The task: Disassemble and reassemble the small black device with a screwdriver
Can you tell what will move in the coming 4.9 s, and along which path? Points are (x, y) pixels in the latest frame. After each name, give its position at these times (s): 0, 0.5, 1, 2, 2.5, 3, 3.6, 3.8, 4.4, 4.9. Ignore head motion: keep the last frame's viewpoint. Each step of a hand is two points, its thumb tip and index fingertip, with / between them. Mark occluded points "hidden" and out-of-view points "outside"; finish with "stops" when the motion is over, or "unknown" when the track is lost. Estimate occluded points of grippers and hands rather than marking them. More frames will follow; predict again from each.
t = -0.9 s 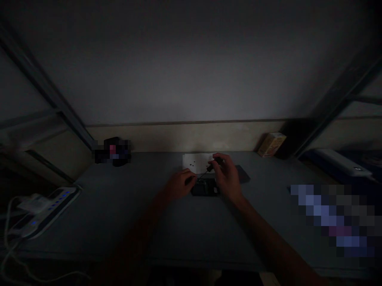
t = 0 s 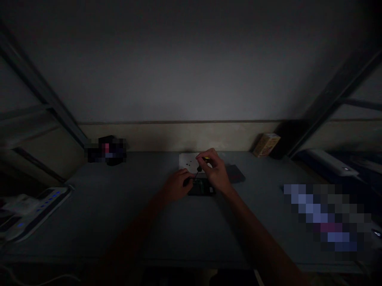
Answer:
right hand: (199, 158)/(196, 158) (204, 154)/(200, 155) (207, 153)/(201, 152) (206, 154)/(203, 145) (205, 155)/(203, 145) (203, 155)/(202, 147) (208, 154)/(208, 148) (209, 154)/(207, 148) (207, 153)/(205, 149) (204, 154)/(203, 148)

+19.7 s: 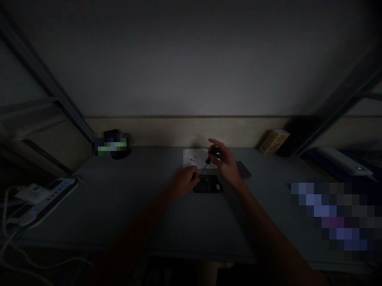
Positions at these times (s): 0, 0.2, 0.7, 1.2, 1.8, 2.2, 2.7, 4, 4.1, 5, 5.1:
right hand: (209, 155)/(208, 142) (208, 153)/(208, 146) (208, 152)/(207, 148) (205, 154)/(203, 148) (210, 151)/(209, 146) (211, 151)/(210, 148) (207, 154)/(206, 148) stops

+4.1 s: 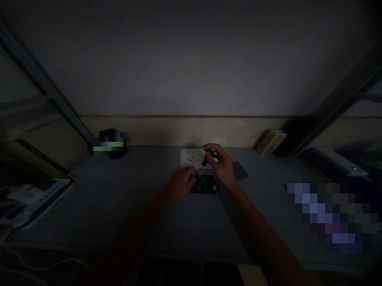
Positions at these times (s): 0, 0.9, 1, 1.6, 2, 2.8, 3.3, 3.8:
right hand: (207, 153)/(205, 150) (207, 152)/(204, 149) (206, 153)/(204, 149) (209, 151)/(205, 143) (211, 150)/(209, 141) (205, 154)/(204, 147) stops

